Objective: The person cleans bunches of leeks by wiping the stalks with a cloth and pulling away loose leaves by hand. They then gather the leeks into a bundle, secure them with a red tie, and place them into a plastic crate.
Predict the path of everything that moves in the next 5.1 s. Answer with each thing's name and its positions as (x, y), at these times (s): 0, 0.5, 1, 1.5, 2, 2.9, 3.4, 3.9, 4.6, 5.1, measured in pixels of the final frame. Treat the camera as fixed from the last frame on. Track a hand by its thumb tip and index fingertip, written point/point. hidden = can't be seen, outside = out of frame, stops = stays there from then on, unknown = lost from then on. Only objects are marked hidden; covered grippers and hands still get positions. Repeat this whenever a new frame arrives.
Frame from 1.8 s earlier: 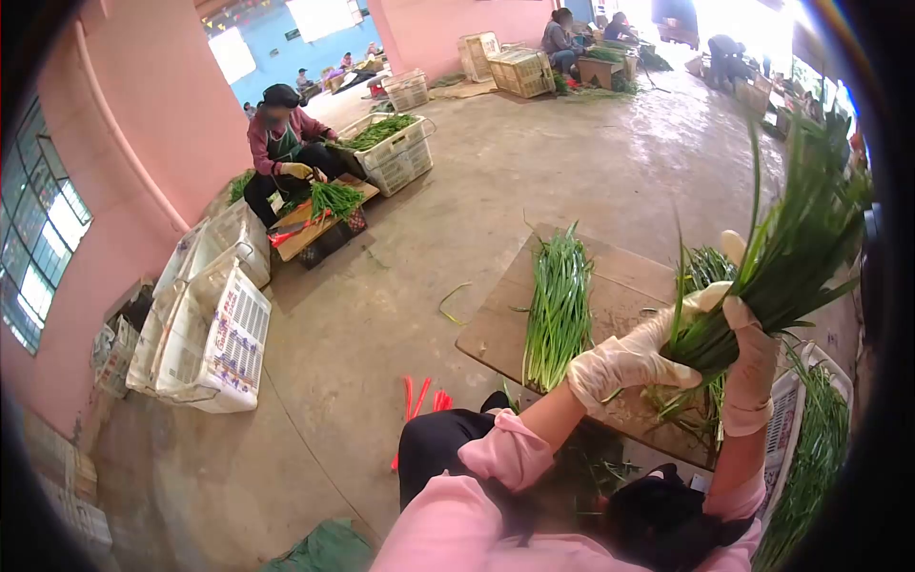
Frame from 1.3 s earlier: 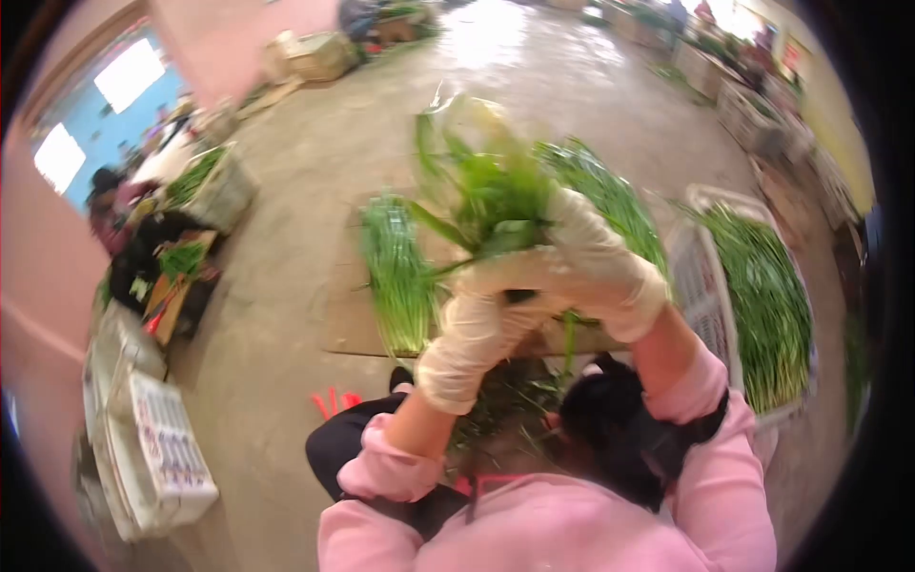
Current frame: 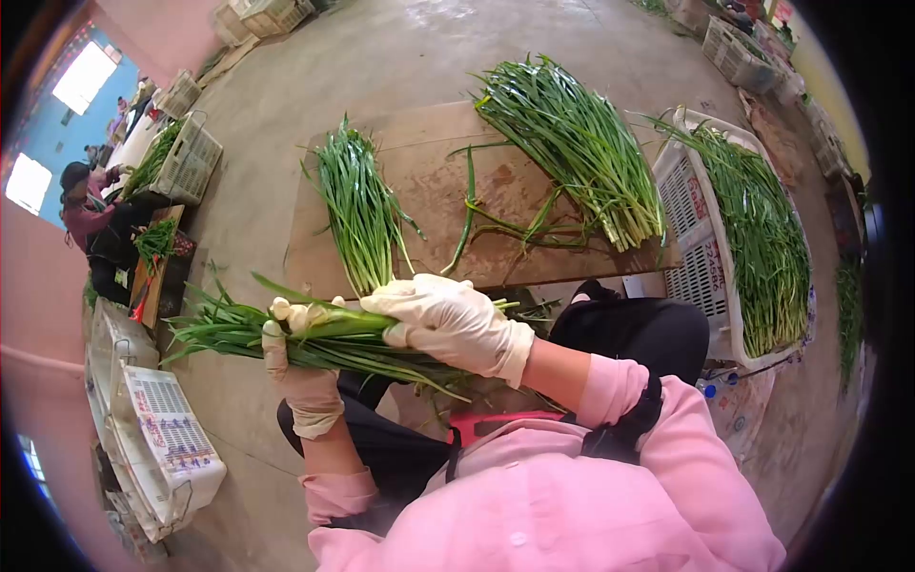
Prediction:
bunch of green leeks: (336, 336) (331, 335) (271, 338) (312, 289) (410, 164) (451, 164) stops
reddish-brown cloth: (560, 378) (560, 378) (560, 378) (560, 378) (560, 378) (542, 366) (533, 368) (535, 322) (498, 236) (495, 234)
left hand: (263, 330)/(278, 307) (223, 332)/(230, 341) (182, 352)/(184, 362) (210, 280)/(215, 309) (383, 111)/(401, 115) (411, 200)/(413, 188) (384, 236)/(389, 230) (534, 347)/(545, 325) (486, 225)/(502, 188) (455, 230)/(485, 194)
right hand: (396, 341)/(382, 297) (539, 234)/(515, 234) (480, 272)/(474, 238) (538, 260)/(539, 192) (455, 227)/(457, 168) (549, 381)/(561, 379) (549, 366)/(550, 364) (537, 341)/(542, 319) (513, 265)/(507, 230) (513, 265)/(498, 242)

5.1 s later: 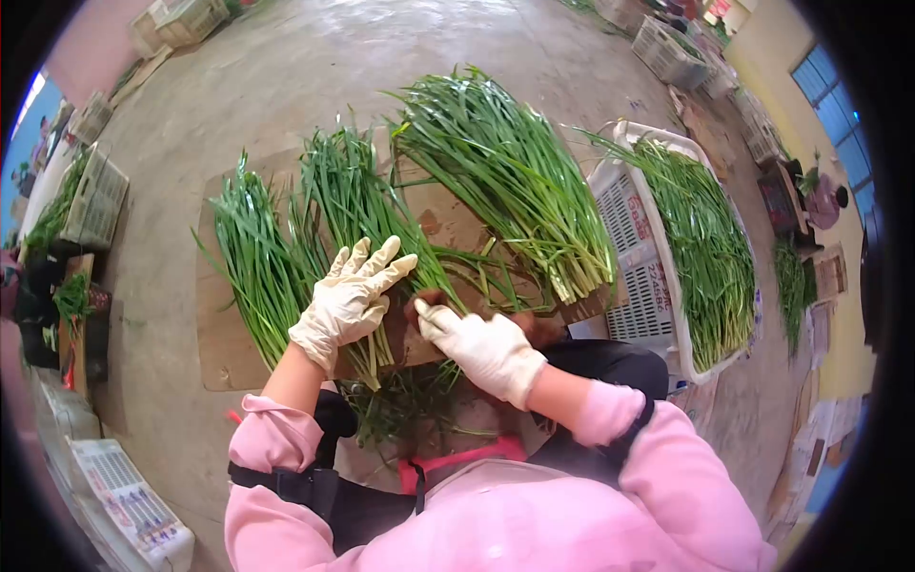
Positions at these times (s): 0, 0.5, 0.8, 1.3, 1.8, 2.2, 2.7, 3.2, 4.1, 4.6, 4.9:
bunch of green leeks: (360, 217) (360, 217) (360, 217) (360, 217) (360, 217) (360, 217) (360, 217) (360, 217) (394, 222) (398, 233) (398, 233)
reddish-brown cloth: (426, 312) (380, 316) (432, 388) (477, 390) (492, 363) (489, 349) (524, 375) (501, 385) (521, 394) (518, 364) (491, 375)
left hand: (378, 301)/(409, 257) (370, 297)/(385, 261) (371, 296)/(387, 261) (414, 289)/(439, 259) (441, 267)/(440, 242) (415, 286)/(433, 252) (419, 281)/(432, 268) (388, 295)/(387, 275) (429, 299)/(428, 282) (399, 291)/(398, 258) (372, 287)/(377, 262)
right hand: (451, 344)/(430, 318) (415, 351)/(394, 323) (439, 388)/(415, 378) (476, 425)/(460, 413) (491, 352)/(474, 327) (512, 359)/(499, 347) (530, 340)/(515, 350) (492, 354)/(489, 330) (518, 365)/(511, 357) (513, 335)/(507, 309) (471, 437)/(468, 418)

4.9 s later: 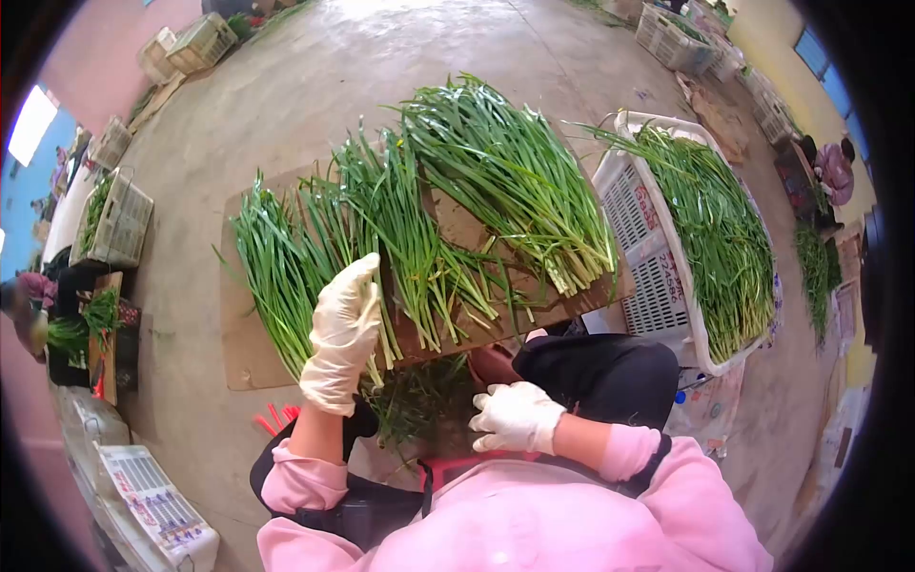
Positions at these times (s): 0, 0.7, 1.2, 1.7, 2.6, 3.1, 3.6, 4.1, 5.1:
bunch of green leeks: (392, 240) (375, 250) (377, 248) (376, 245) (368, 262) (355, 258) (363, 266) (349, 278) (366, 277)
reddish-brown cloth: (493, 369) (484, 391) stops
left hand: (372, 286)/(376, 263) (434, 324)/(440, 305) (427, 329)/(444, 298) (407, 322)/(413, 306) (424, 321)/(428, 314) (446, 310)/(475, 312) (447, 345)/(454, 347) (394, 368)/(397, 370) (402, 387)/(423, 390)
right hand: (473, 429)/(472, 412) (459, 309)/(456, 289) (484, 320)/(482, 314) (484, 375)/(469, 359) (445, 248)/(444, 248) (428, 284)/(426, 282) (454, 237)/(451, 239) (483, 420)/(470, 414) (420, 317)/(414, 325)

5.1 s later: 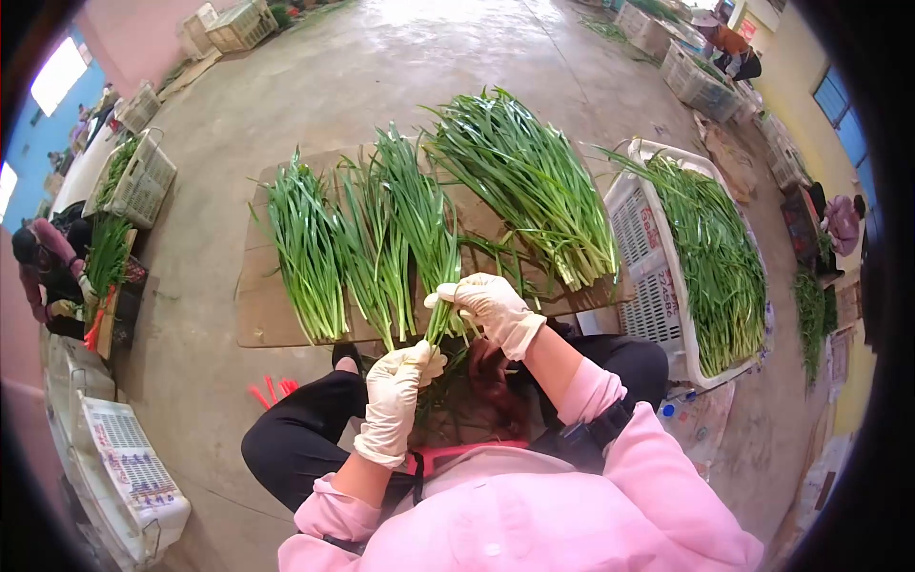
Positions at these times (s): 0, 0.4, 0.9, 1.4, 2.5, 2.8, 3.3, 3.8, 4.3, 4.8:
bunch of green leeks: (403, 240) (403, 240) (403, 240) (403, 240) (403, 240) (403, 240) (388, 229) (378, 227) (400, 248) (413, 263)
single leek stalk: (442, 307) (450, 302) (489, 259) (460, 276) (490, 186) hidden hidden hidden hidden hidden
left hand: (420, 345)/(436, 354) (408, 354)/(424, 363) (426, 446)/(409, 422) (449, 347)/(450, 352) (404, 425)/(391, 430) (379, 380)/(376, 379) (410, 309)/(394, 318) (438, 299)/(440, 305) (412, 343)/(424, 320) (420, 350)/(433, 349)
right hand: (443, 285)/(436, 293) (451, 281)/(448, 288) (490, 237)/(482, 243) (446, 289)/(453, 302) (484, 212)/(477, 230) (459, 250)/(472, 267) (405, 313)/(431, 292) (426, 285)/(425, 292) (448, 303)/(444, 311) (427, 321)/(436, 324)

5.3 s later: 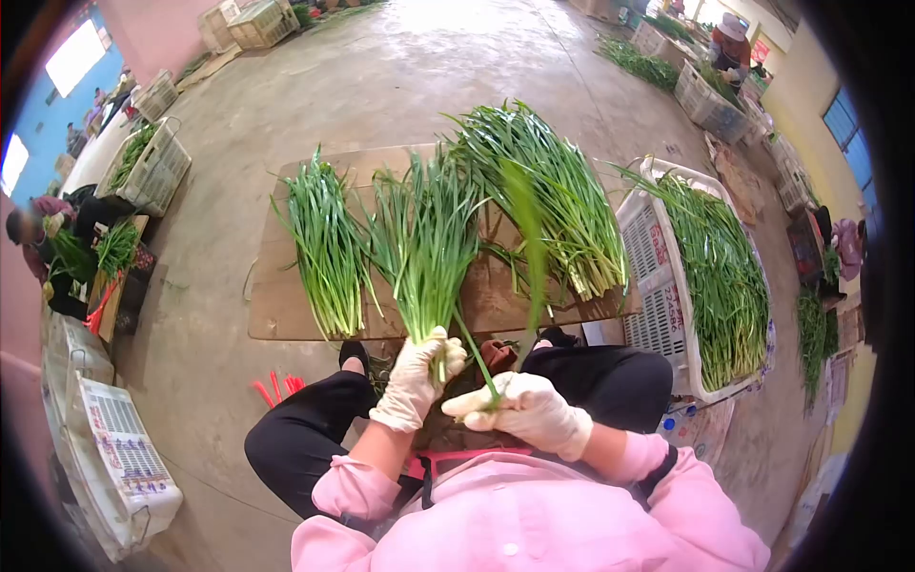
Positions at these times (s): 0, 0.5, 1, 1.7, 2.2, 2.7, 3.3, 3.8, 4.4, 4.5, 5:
bunch of green leeks: (426, 257) (424, 260) (421, 257) (413, 233) (444, 142) (414, 179) (331, 313) (318, 348) (305, 357) (282, 365) (285, 366)
left hand: (436, 334)/(438, 328) (450, 349)/(438, 337) (453, 345)/(444, 338) (432, 327)/(424, 314) (448, 312)/(427, 245) (392, 245)/(420, 231) (329, 290)/(318, 258) (283, 322)/(280, 297) (247, 338)/(244, 307) (233, 348)/(229, 314) (229, 347)/(226, 311)
right hand: (478, 419)/(464, 405) (463, 324)/(461, 325) (443, 297)/(446, 301) (482, 344)/(464, 309) (408, 220)/(405, 195) (391, 250)/(388, 163) (411, 376)/(398, 325) (489, 309)/(477, 314) (456, 382)/(442, 388) (483, 372)/(464, 371) (431, 384)/(426, 386)

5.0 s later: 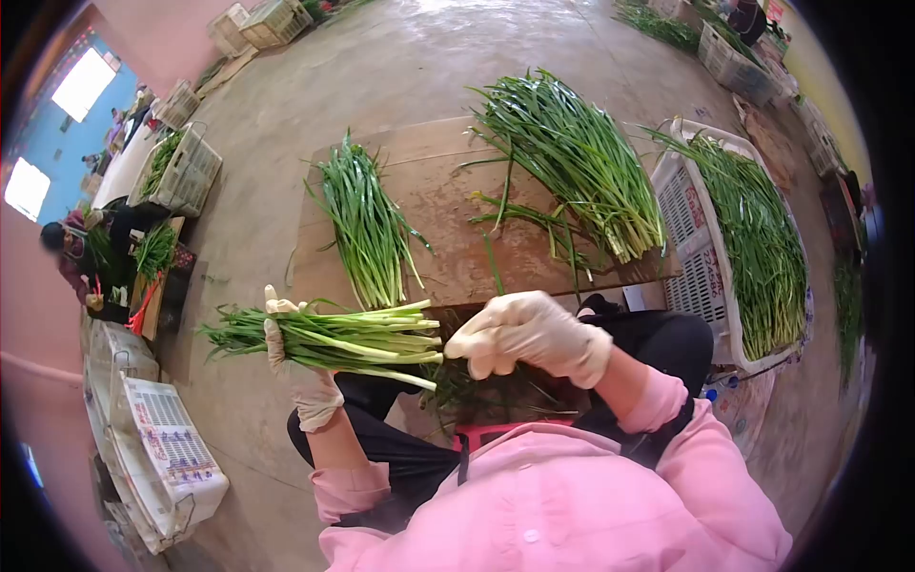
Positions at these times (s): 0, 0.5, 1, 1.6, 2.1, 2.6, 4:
bunch of green leeks: (326, 339) (347, 296) (471, 234) (470, 243) (469, 240) (448, 249) (442, 259)
left hand: (270, 324)/(266, 291) (337, 276)/(338, 238) (442, 281)/(421, 276) (485, 307)/(499, 300) (489, 311)/(509, 311) (516, 307)/(507, 293) (424, 309)/(434, 308)
right hand: (469, 345)/(464, 348) (468, 386)/(443, 296) (508, 336)/(485, 344) (509, 333)/(496, 334) (488, 342)/(484, 347) (518, 353)/(516, 326) (527, 351)/(528, 334)

